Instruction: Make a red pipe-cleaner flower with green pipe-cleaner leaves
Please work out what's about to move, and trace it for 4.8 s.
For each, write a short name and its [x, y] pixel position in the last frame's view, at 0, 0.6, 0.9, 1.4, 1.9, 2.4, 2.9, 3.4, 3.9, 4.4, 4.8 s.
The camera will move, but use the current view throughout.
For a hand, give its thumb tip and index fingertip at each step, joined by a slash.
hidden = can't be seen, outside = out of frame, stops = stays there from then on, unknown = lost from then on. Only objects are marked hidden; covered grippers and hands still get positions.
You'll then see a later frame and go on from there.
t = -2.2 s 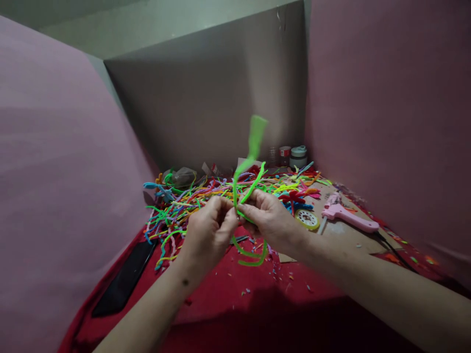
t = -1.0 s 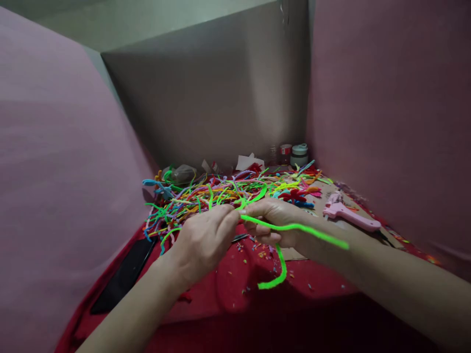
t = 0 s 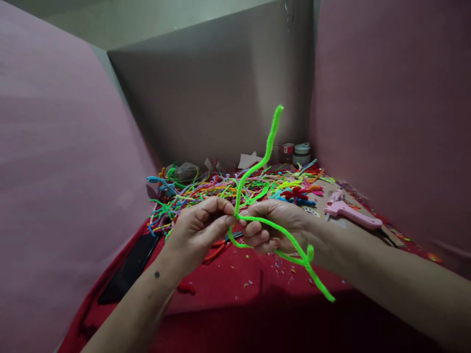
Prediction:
twisted green pipe cleaners: [238, 217] [236, 213] [239, 213] [239, 213] [239, 213] [237, 213] [227, 206] [232, 207] [235, 209] [227, 219] [225, 223]
left hand: [237, 218]/[233, 219] [240, 217]/[235, 219] [242, 220]/[238, 220] [242, 218]/[239, 219] [241, 220]/[237, 223] [239, 217]/[236, 221] [230, 208]/[223, 211] [236, 214]/[232, 209] [217, 214]/[222, 209] [225, 223]/[224, 222] [224, 216]/[217, 219]
right hand: [246, 219]/[244, 220] [235, 217]/[247, 223] [238, 208]/[247, 221] [240, 203]/[248, 216] [242, 206]/[251, 225] [240, 212]/[245, 225] [251, 219]/[245, 223] [230, 208]/[226, 218] [231, 209]/[237, 223] [224, 224]/[235, 238] [225, 238]/[234, 237]

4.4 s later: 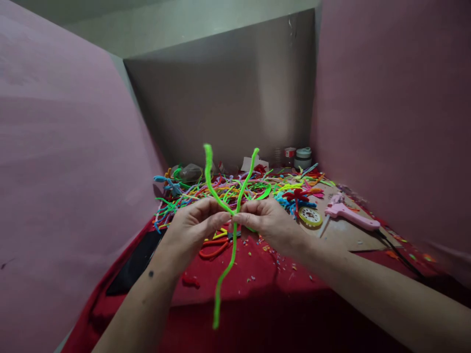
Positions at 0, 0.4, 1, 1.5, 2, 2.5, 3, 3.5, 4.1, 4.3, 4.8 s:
twisted green pipe cleaners: [235, 214] [232, 217] [224, 212] [229, 210] [229, 212] [234, 212] [234, 208] [236, 200] [243, 196] [239, 200] [238, 198]
left hand: [233, 217]/[231, 217] [232, 210]/[226, 213] [222, 203]/[216, 206] [226, 214]/[219, 209] [225, 215]/[228, 216] [236, 214]/[233, 225] [223, 210]/[229, 204] [238, 199]/[234, 203] [241, 192]/[236, 196] [235, 195]/[232, 198] [237, 194]/[231, 198]
right hand: [232, 218]/[241, 231] [233, 231]/[240, 230] [227, 215]/[230, 227] [233, 213]/[235, 218] [233, 215]/[233, 226] [244, 221]/[239, 221] [238, 211]/[234, 220] [243, 206]/[244, 218] [245, 210]/[250, 217] [248, 218]/[256, 226] [246, 223]/[245, 226]

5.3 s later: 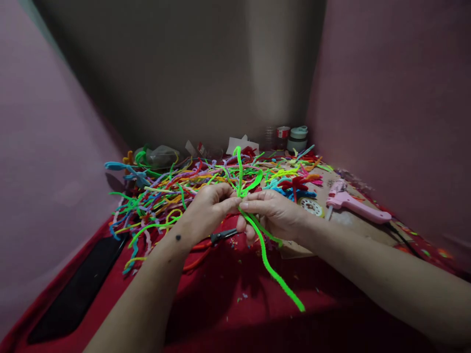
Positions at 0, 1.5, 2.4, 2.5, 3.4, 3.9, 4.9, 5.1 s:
twisted green pipe cleaners: [241, 201] [230, 202] [215, 196] [215, 195] [241, 204] [244, 197] [230, 194] [224, 193]
left hand: [243, 201]/[235, 210] [229, 197]/[215, 204] [209, 187]/[198, 194] [209, 187]/[196, 195] [238, 199]/[237, 207] [238, 204]/[237, 203] [228, 190]/[220, 199] [220, 187]/[211, 196]
right hand: [241, 208]/[239, 215] [238, 213]/[235, 222] [237, 218]/[237, 228] [235, 219]/[237, 229] [241, 209]/[241, 212] [244, 201]/[253, 209] [235, 210]/[239, 222] [235, 219]/[239, 229]

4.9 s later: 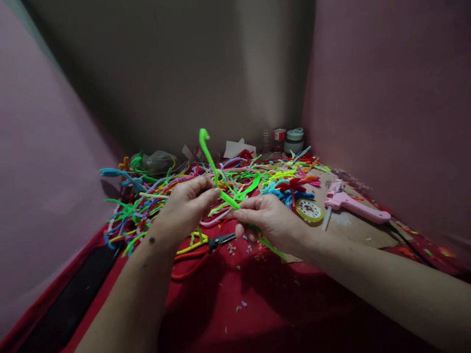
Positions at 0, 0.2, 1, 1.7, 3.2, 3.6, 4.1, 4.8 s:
twisted green pipe cleaners: [226, 198] [220, 197] [210, 196] [208, 200] [221, 199] [216, 200] [223, 205] [225, 205]
left hand: [225, 194]/[216, 204] [216, 191]/[207, 200] [203, 187]/[195, 196] [206, 193]/[195, 208] [215, 193]/[216, 197] [214, 193]/[214, 198] [223, 191]/[223, 190] [223, 191]/[217, 201]
right hand: [231, 215]/[236, 226] [232, 224]/[236, 233] [238, 219]/[252, 234] [236, 196]/[233, 204] [218, 203]/[225, 219] [217, 198]/[219, 215] [211, 207]/[215, 216] [222, 212]/[219, 220]

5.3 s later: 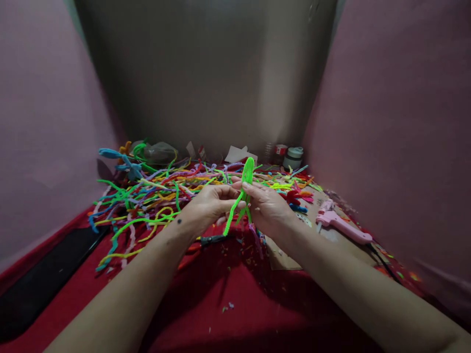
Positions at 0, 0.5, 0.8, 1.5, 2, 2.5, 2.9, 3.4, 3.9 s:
twisted green pipe cleaners: [246, 184] [248, 185] [249, 187] [247, 191] [252, 188] [252, 186] [236, 204] [234, 208] [232, 205]
left hand: [248, 206]/[244, 205] [240, 197]/[241, 208] [245, 199]/[237, 209] [247, 212]/[237, 220] [254, 211]/[250, 219] [250, 215]/[235, 227] [236, 187]/[231, 186] [235, 186]/[235, 185] [232, 187]/[225, 198]
right hand: [242, 184]/[238, 187] [244, 183]/[240, 184] [243, 184]/[244, 187] [243, 184]/[242, 188] [248, 181]/[247, 185] [248, 182]/[245, 186] [229, 202]/[226, 209] [226, 208]/[225, 215] [224, 210]/[225, 214]

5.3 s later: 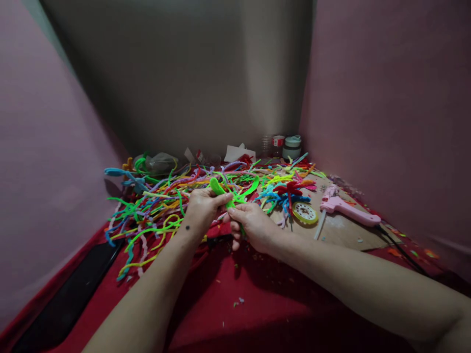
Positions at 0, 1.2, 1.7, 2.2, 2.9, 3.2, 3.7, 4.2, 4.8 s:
twisted green pipe cleaners: [225, 197] [220, 196] [225, 194] [233, 204] [234, 193] [234, 198] [239, 193] [237, 202] [238, 210]
left hand: [237, 198]/[223, 203] [226, 189]/[215, 198] [216, 181]/[209, 171] [232, 207]/[233, 213] [225, 197]/[227, 201] [227, 202]/[228, 209] [233, 199]/[234, 199] [231, 203]/[232, 207] [231, 208]/[231, 215]
right hand: [225, 209]/[226, 219] [228, 207]/[228, 217] [232, 205]/[234, 212] [233, 210]/[237, 217] [236, 195]/[242, 198] [238, 203]/[238, 210] [241, 197]/[247, 197] [240, 201]/[239, 208] [237, 212]/[239, 221]

